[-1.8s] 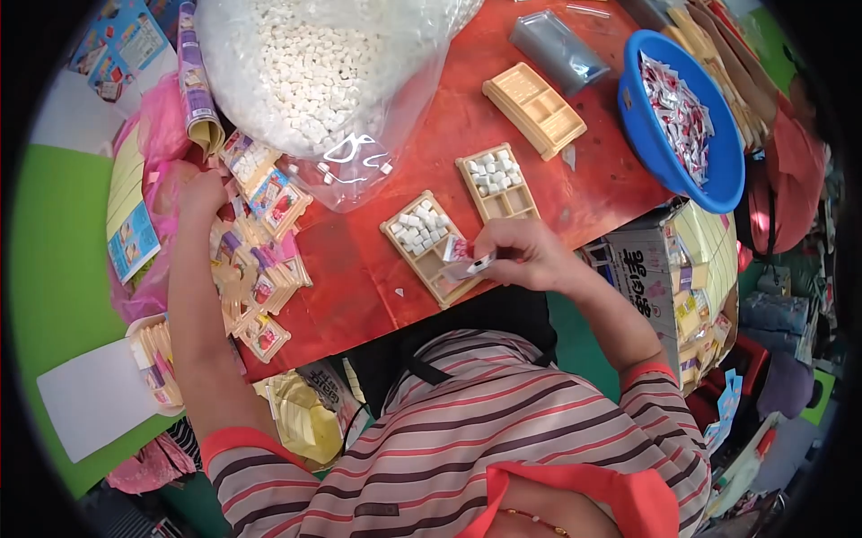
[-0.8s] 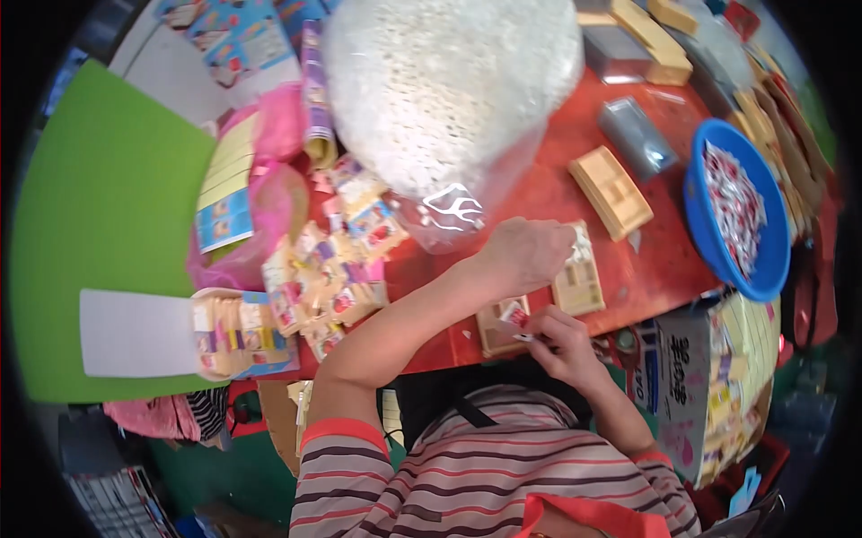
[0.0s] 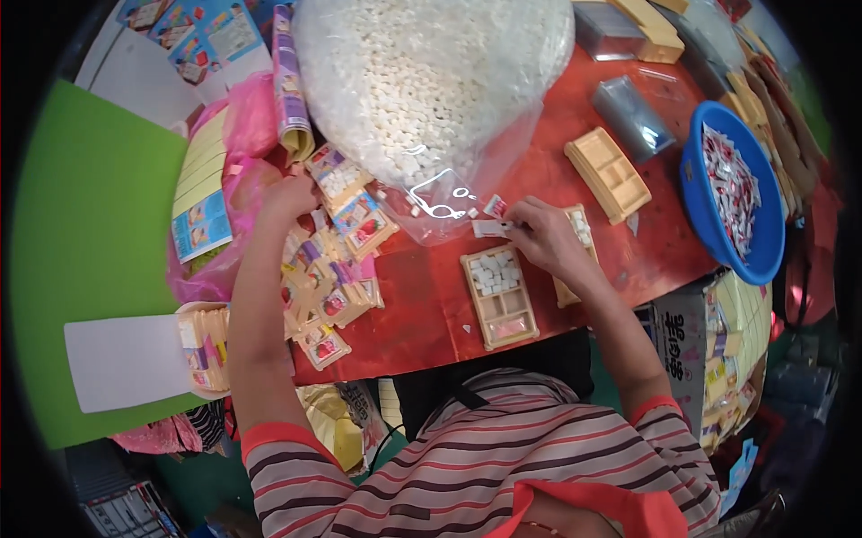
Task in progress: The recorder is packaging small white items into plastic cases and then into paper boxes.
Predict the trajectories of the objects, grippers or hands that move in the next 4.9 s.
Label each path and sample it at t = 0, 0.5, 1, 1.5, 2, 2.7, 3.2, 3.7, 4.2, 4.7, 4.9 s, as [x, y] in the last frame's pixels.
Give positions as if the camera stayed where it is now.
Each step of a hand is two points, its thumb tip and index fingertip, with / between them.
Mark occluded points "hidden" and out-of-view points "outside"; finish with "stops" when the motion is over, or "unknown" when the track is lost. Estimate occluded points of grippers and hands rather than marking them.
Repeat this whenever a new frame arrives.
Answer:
red and white sachet: [520, 231] [518, 215] [529, 217] [529, 217] [528, 220] [516, 331] stops
red and white sachet: [490, 229] [489, 235] [489, 235] [489, 235] [489, 235] [489, 235] [489, 235] [476, 226] [478, 221] [583, 282] [583, 275]
small pink packet: hidden [311, 180] [508, 300] [575, 287] [578, 281] [581, 272] [581, 272] hidden hidden hidden hidden
left hand: [316, 195]/[305, 190] [311, 185]/[306, 184] [502, 312]/[500, 301] [530, 318]/[533, 310] [484, 300]/[488, 290] [498, 331]/[502, 323] [500, 347]/[499, 334] [497, 348]/[498, 335] [473, 253]/[476, 231] [566, 282]/[562, 275] [563, 280]/[565, 264]
right hand: [511, 229]/[510, 219] [524, 214]/[521, 200] [520, 305]/[521, 300] [586, 286]/[588, 283] [542, 225]/[543, 217] [518, 331]/[517, 321] [525, 341]/[518, 332] [489, 228]/[494, 225] [496, 225]/[493, 217] [581, 272]/[580, 266] [588, 261]/[587, 257]

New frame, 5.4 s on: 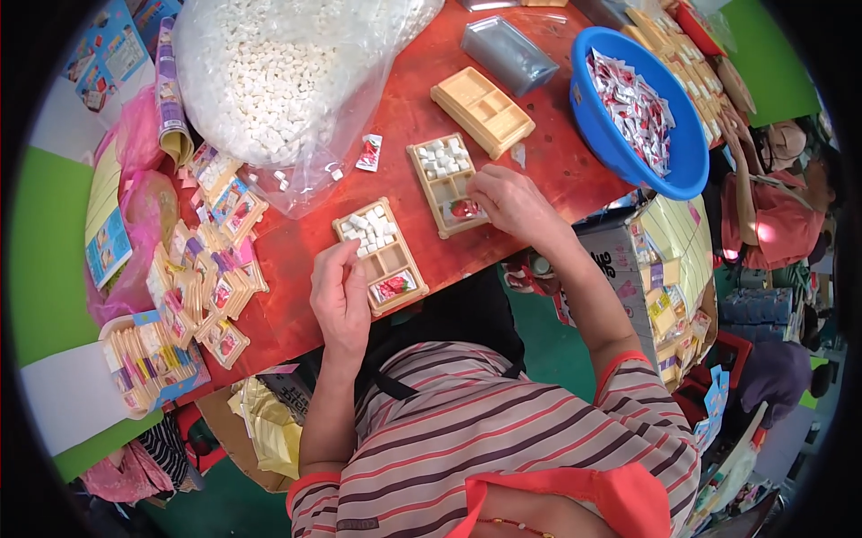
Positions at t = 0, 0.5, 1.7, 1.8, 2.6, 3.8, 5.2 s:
beige compartment tray with white pieces: [380, 257] [384, 264] [379, 262] [379, 262] [381, 264] [395, 273] [397, 256]
red and white sachet: [392, 286] [401, 293] [396, 288] [396, 288] [390, 300] [397, 305] hidden
clear plastic lid: hidden hidden [281, 191] [281, 191] [368, 268] [392, 269] [397, 256]
left hand: [358, 267]/[357, 246] [372, 272]/[356, 240] [318, 265]/[296, 234] [313, 264]/[291, 233] [370, 274]/[347, 236] [383, 295]/[351, 253] [413, 272]/[380, 223]
right hand: [477, 197]/[476, 192] [442, 207]/[433, 195] [329, 189]/[299, 165] [330, 186]/[300, 166] [415, 305]/[393, 283] [411, 301]/[412, 256] [427, 285]/[422, 256]

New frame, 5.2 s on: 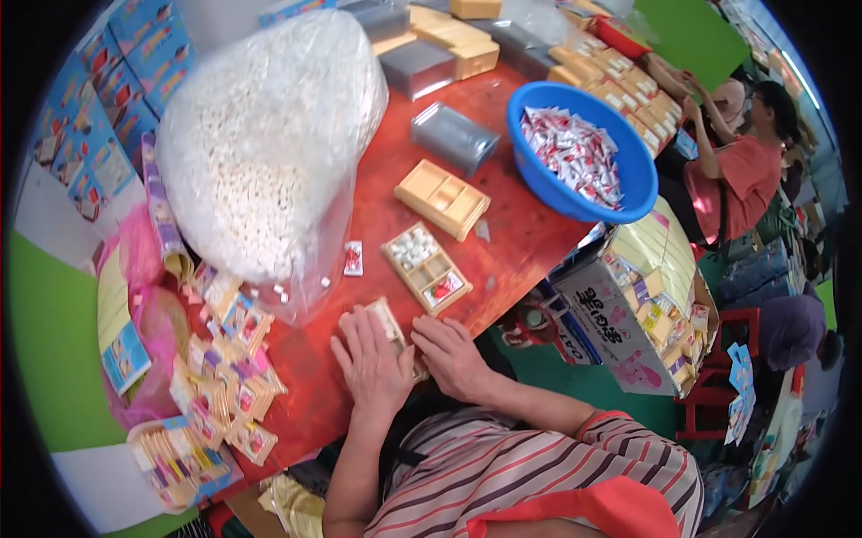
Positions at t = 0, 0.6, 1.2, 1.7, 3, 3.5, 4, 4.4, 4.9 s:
beige compartment tray with white pieces: [393, 339] [361, 337] stops
clear plastic lid: [393, 339] [361, 337] stops
clear plastic lid: hidden hidden [458, 134] [464, 130] [372, 243] [409, 219] [433, 211] [447, 205] [451, 209]
clear plastic lid: hidden hidden [458, 134] [464, 130] [366, 245] [402, 220] [425, 211] [441, 205] [445, 209]
right hand: [426, 359]/[415, 334] [468, 166]/[470, 160] [479, 136]/[482, 138] [484, 133]/[485, 133] [407, 274]/[401, 280] [423, 261]/[420, 267] [446, 240]/[439, 246] [455, 235]/[445, 237] [462, 238]/[454, 241]

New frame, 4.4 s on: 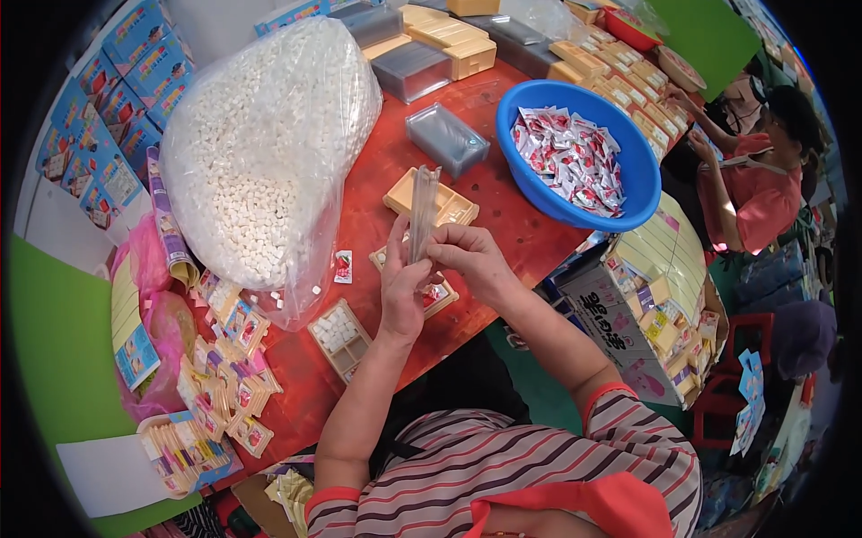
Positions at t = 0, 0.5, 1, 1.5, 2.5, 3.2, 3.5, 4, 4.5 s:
beige compartment tray with white pieces: [426, 286] [426, 286] [426, 286] [426, 286] [426, 286] [426, 286] [426, 286] [411, 269] [412, 267]
clear plastic lid: [426, 218] [431, 222] [432, 225] [435, 228] [495, 214] [433, 304] [409, 277] [410, 270] [412, 267]
clear plastic lid: [419, 218] [423, 222] [423, 224] [426, 228] [438, 125] [444, 136] stops
left hand: [422, 262]/[405, 217] [427, 269]/[412, 222] [427, 271]/[412, 225] [431, 272]/[412, 228] [437, 149]/[426, 114] [383, 281]/[383, 264] [362, 262]/[349, 245] [424, 297]/[416, 263] [437, 288]/[433, 256]
right hand: [432, 249]/[424, 251] [440, 251]/[432, 254] [440, 253]/[431, 255] [442, 254]/[434, 257] [519, 226]/[510, 222] [471, 291]/[447, 265] [433, 269]/[419, 245] [442, 273]/[435, 253] [449, 277]/[447, 261]

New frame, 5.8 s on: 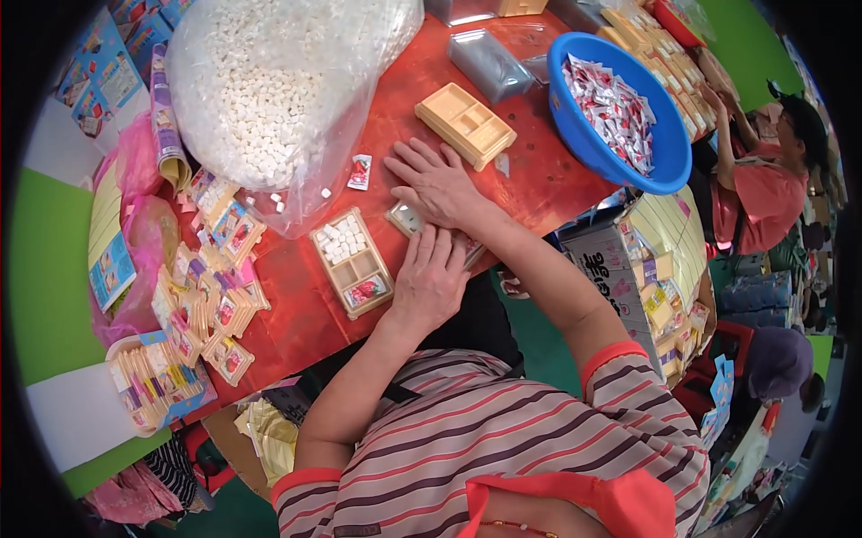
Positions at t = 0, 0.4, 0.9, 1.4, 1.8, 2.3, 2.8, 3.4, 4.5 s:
rolled purple label sheet: [166, 118] [166, 118] [166, 118] [166, 118] [166, 118] [161, 108] [167, 93] [168, 117] [168, 117]
yellow backing sheet with blue labels: [106, 235] [106, 235] [106, 235] [106, 235] [106, 235] [106, 235] [106, 235] [120, 223] [133, 205]
blue printed label: [108, 264] [108, 264] [108, 264] [108, 264] [108, 264] [108, 264] [108, 264] [123, 251] [140, 222]
blue printed label: [116, 281] [116, 281] [116, 281] [116, 281] [116, 281] [116, 281] [116, 281] [135, 271] [154, 243]
left hand: [465, 275]/[460, 235] [466, 274]/[463, 246] [441, 264]/[438, 243] [418, 239]/[408, 213] [423, 239]/[409, 206] [200, 152]/[204, 149] [184, 124]/[173, 130] [102, 247]/[90, 260] [108, 211]/[113, 212]
right hand: [399, 193]/[392, 161] [396, 209]/[382, 176] [395, 205]/[391, 168] [411, 198]/[412, 173] [418, 196]/[419, 164] [425, 204]/[428, 198] [421, 204]/[428, 200] [423, 203]/[427, 198] [411, 204]/[424, 204]

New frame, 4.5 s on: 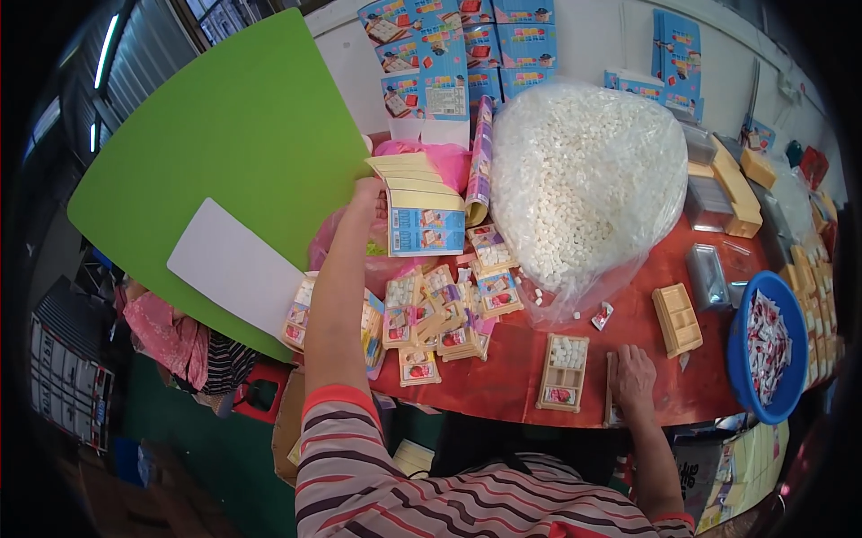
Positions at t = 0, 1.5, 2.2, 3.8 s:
yellow backing sheet with blue labels: [420, 202] [541, 320] [546, 315] [557, 307]
blue printed label: [426, 221] [562, 339] [589, 334] [655, 320]
blue printed label: [426, 243] [574, 365] [609, 344] [591, 356]
left hand: [391, 184]/[394, 188] [504, 343]/[520, 346] [542, 352]/[554, 356] [526, 340]/[537, 341]
right hand: [614, 355]/[622, 359] [606, 293]/[609, 270] [558, 366]/[566, 355] [696, 333]/[685, 332]

